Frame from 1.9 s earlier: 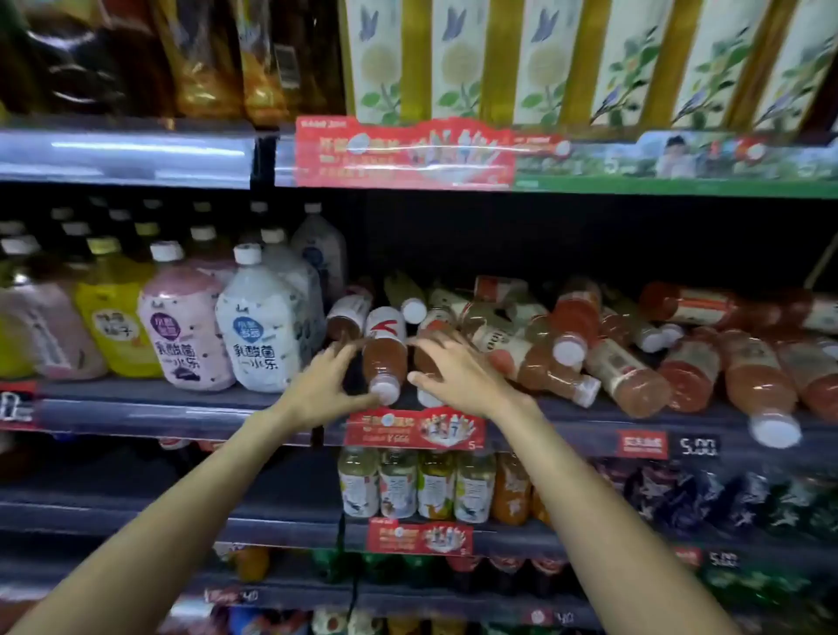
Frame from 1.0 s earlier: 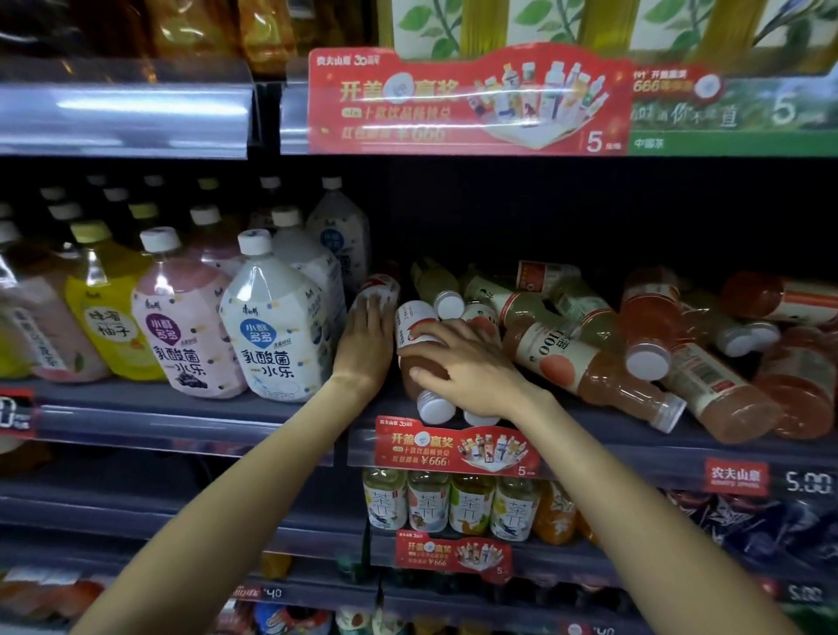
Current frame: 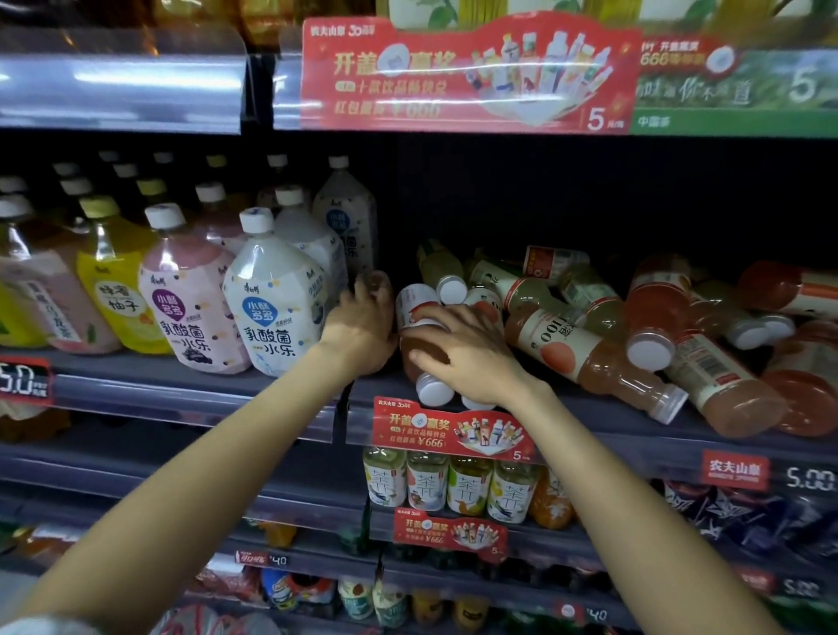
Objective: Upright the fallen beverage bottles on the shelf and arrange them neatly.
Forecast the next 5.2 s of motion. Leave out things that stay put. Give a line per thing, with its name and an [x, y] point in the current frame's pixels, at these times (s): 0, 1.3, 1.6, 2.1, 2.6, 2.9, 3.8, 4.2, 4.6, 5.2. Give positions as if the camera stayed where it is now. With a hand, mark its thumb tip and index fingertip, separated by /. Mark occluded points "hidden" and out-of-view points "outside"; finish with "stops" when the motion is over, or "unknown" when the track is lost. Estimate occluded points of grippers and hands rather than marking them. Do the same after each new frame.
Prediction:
pink vitamin water bottle with white label: [373, 295] [367, 294] [360, 311] [361, 311] [361, 314] [362, 316] [361, 316] [360, 314] [358, 312] [354, 313]
pink vitamin water bottle with white label: [423, 340] hidden [419, 344] [419, 348] [423, 349] [434, 326] [404, 289] [383, 260] [351, 225] [351, 225]
green C100 juice bottle: [441, 270] [441, 270] [441, 270] [441, 270] [441, 270] [441, 270] [441, 270] [441, 270] [441, 270] [416, 284]
left hand: [395, 331]/[381, 281] [384, 348]/[327, 260] [395, 349]/[325, 267] [389, 322]/[332, 263] [389, 324]/[334, 264] [387, 326]/[334, 266] [379, 324]/[323, 261] [380, 329]/[323, 264] [374, 327]/[322, 274] [366, 329]/[318, 273]
right hand: [412, 350]/[401, 331] [357, 339]/[385, 286] [399, 359]/[412, 293] [436, 366]/[460, 331] [435, 382]/[461, 332] [458, 326]/[482, 285] [386, 242]/[397, 206] [396, 288]/[406, 259] [442, 302]/[432, 281] [411, 337]/[413, 303]

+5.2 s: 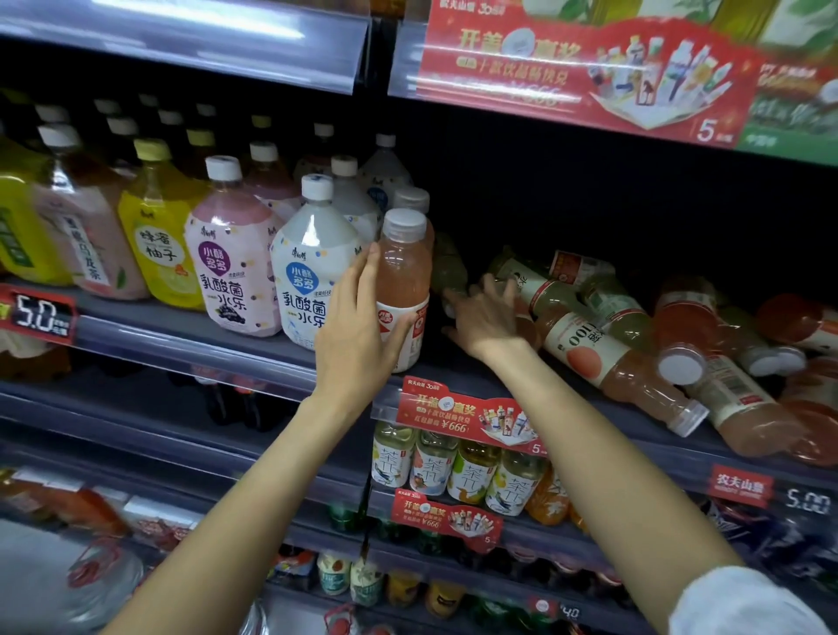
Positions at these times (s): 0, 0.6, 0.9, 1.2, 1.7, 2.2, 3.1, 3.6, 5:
green C100 juice bottle: [449, 272] [458, 310] [466, 288] [461, 282] [461, 269] [481, 193] stops
orange C100 juice bottle: [521, 327] [521, 327] [521, 327] [521, 327] [521, 327] [517, 340] [652, 302] [581, 296] [564, 275]
left hand: [410, 308]/[371, 246] [409, 310]/[371, 247] [411, 310]/[371, 250] [413, 305]/[372, 248] [413, 306]/[372, 250] [406, 307]/[373, 260] [545, 337]/[516, 262] [481, 313]/[476, 278] [582, 388]/[622, 341]
right hand: [440, 323]/[444, 290] [466, 337]/[430, 318] [465, 296]/[483, 256] [458, 229]/[490, 211] [443, 288]/[478, 247] [489, 309]/[485, 275] [562, 314]/[595, 264] [482, 337]/[519, 293] [670, 365]/[686, 340]

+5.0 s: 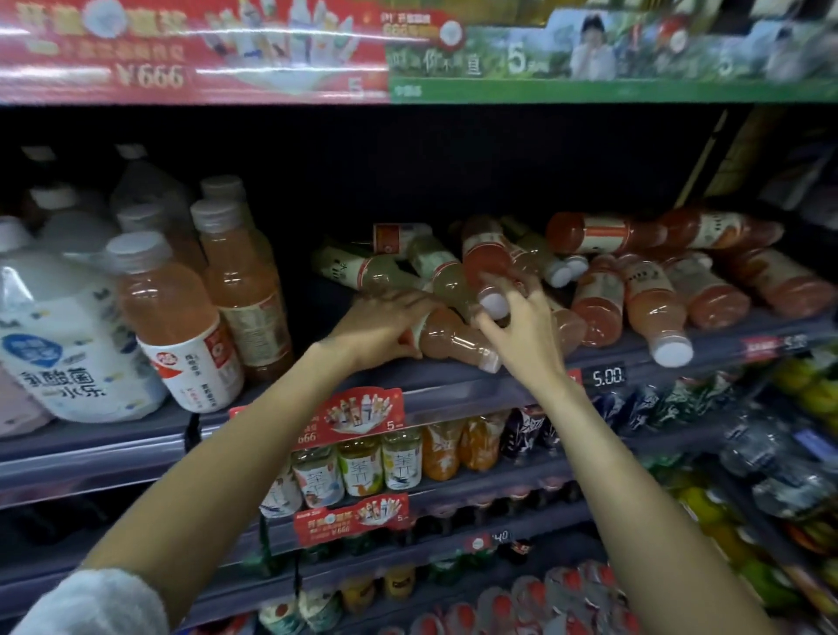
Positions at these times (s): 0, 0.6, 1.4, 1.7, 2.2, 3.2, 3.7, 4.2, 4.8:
orange C100 juice bottle: [432, 331] [355, 285] [319, 298] [273, 307] [274, 309] [276, 308] stops
green C100 juice bottle: [364, 271] [364, 271] [364, 271] [364, 271] [364, 271] [319, 287] [278, 244] [350, 243] [350, 243]
green C100 juice bottle: [441, 272] [441, 272] [441, 272] [441, 272] [441, 272] [441, 272] [441, 272] [399, 290] [492, 311]
red C100 juice bottle: [487, 262] [455, 290] stops
left hand: [421, 352]/[441, 297] [378, 311]/[340, 267] [263, 330]/[223, 285] [288, 328]/[215, 274] [305, 326]/[232, 274] [307, 328]/[236, 274] [303, 327]/[234, 281] [335, 343]/[327, 312] [431, 323]/[380, 276]
right hand: [476, 307]/[485, 280] [468, 341]/[473, 317] [307, 351]/[341, 286] [276, 364]/[310, 303] [374, 324]/[393, 280] [332, 302]/[354, 260] [327, 305]/[315, 275] [410, 329]/[415, 279] [437, 294]/[436, 254]

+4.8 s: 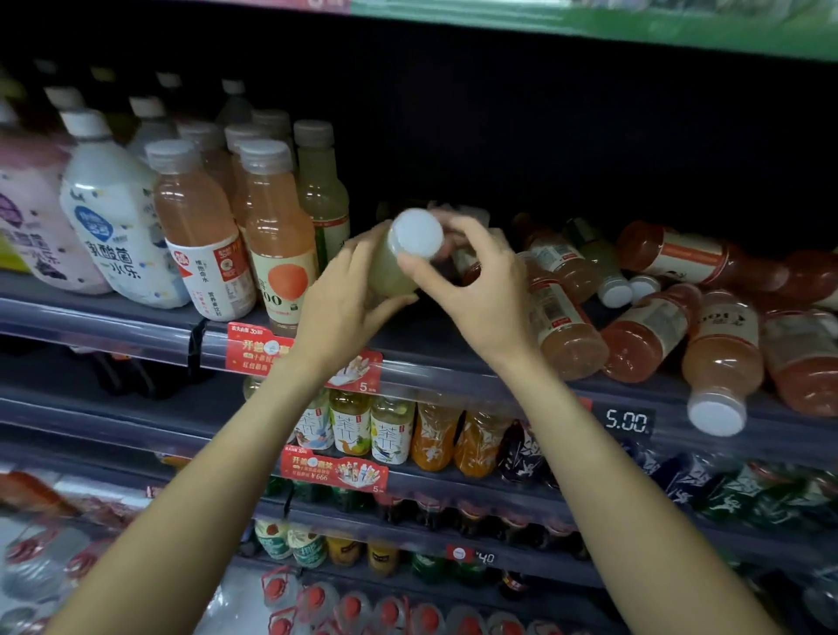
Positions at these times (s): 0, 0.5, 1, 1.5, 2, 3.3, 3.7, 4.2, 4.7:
green C100 juice bottle: [399, 259] [374, 230] [338, 218] [340, 210] [355, 157] stops
red C100 juice bottle: [465, 255] [465, 255] [465, 255] [465, 255] [474, 281] [365, 243] [357, 234] [344, 224] [344, 224]
pink vitamin water bottle with white label: [443, 221] [443, 221] [443, 221] [443, 221] [443, 221] [443, 221] [443, 221] [427, 230] [430, 246]
left hand: [416, 290]/[385, 232] [378, 256]/[345, 198] [352, 264]/[342, 234] [365, 298]/[359, 273] [435, 317]/[443, 254] [376, 274]/[335, 216] [354, 279]/[356, 216] [336, 272]/[358, 236] [343, 269]/[360, 237]
right hand: [409, 253]/[430, 215] [376, 289]/[400, 240] [356, 284]/[373, 232] [470, 314]/[509, 286] [493, 315]/[523, 276] [367, 294]/[389, 254] [374, 307]/[382, 250] [428, 257]/[433, 217] [416, 267]/[428, 215]

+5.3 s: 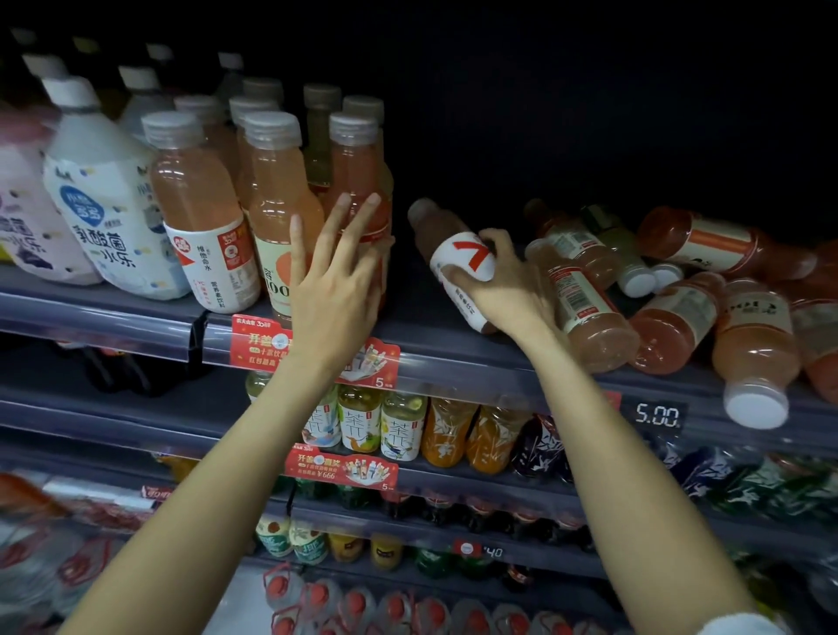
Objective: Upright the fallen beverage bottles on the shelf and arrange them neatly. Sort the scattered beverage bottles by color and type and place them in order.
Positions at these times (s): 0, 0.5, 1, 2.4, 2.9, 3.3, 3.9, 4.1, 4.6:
pink vitamin water bottle with white label: [458, 266] [435, 213] [422, 197] [462, 161] stops
orange C100 juice bottle: [584, 309] [584, 309] [584, 309] [541, 243] [446, 224] [424, 213] [415, 215] stops
orange C100 juice bottle: [754, 348] [754, 348] [754, 348] [754, 348] [754, 348] [754, 348] [754, 348] [754, 348] [772, 344]
left hand: [368, 256]/[374, 238] [359, 278]/[379, 233] [367, 279]/[377, 239] [546, 292]/[510, 204] [428, 258]/[411, 223] [396, 259]/[400, 249] [621, 295]/[582, 278] [699, 298]/[670, 271] [654, 338]/[663, 275]
right hand: [448, 262]/[482, 230] [404, 252]/[449, 217] [416, 239]/[449, 199] [534, 297]/[565, 227] [446, 276]/[476, 223] [409, 259]/[452, 212] [683, 321]/[680, 303] [726, 335]/[732, 327] [746, 338]/[736, 314]

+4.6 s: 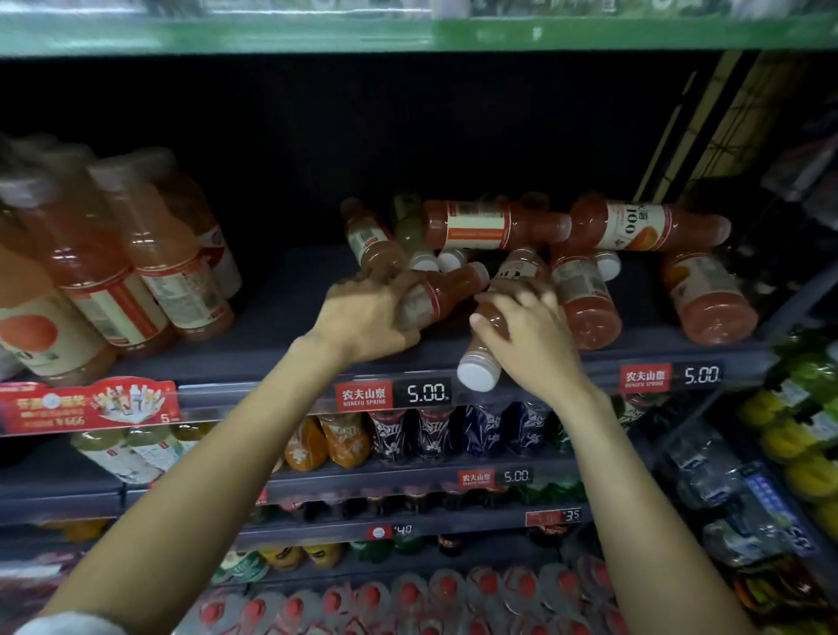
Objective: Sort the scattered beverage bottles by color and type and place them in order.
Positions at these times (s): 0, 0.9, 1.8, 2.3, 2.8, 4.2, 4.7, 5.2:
orange C100 juice bottle: [170, 251] [170, 251] [152, 249] stops
red C100 juice bottle: [432, 297] [239, 268] [126, 225] stops
orange C100 juice bottle: [372, 241] [372, 241] [335, 237] [345, 285] [327, 308] [216, 263] [138, 283] [107, 272]
green C100 juice bottle: [412, 233] [412, 233] [412, 233] [412, 233] [385, 230] [324, 259] [324, 259] [271, 267]
orange C100 juice bottle: [503, 312] [413, 309] stops
left hand: [417, 323]/[421, 264] [286, 287]/[251, 238] [174, 305]/[148, 253] [302, 289]/[288, 265] [343, 297]/[339, 258] [243, 304]/[178, 247] [179, 312]/[104, 270] [212, 314]/[206, 284]
right hand: [475, 312]/[482, 289] [293, 304]/[309, 245] [321, 260]/[331, 215] [337, 275]/[360, 269] [394, 293]/[383, 255] [225, 290]/[244, 237] [172, 305]/[175, 254] [276, 325]/[280, 289]

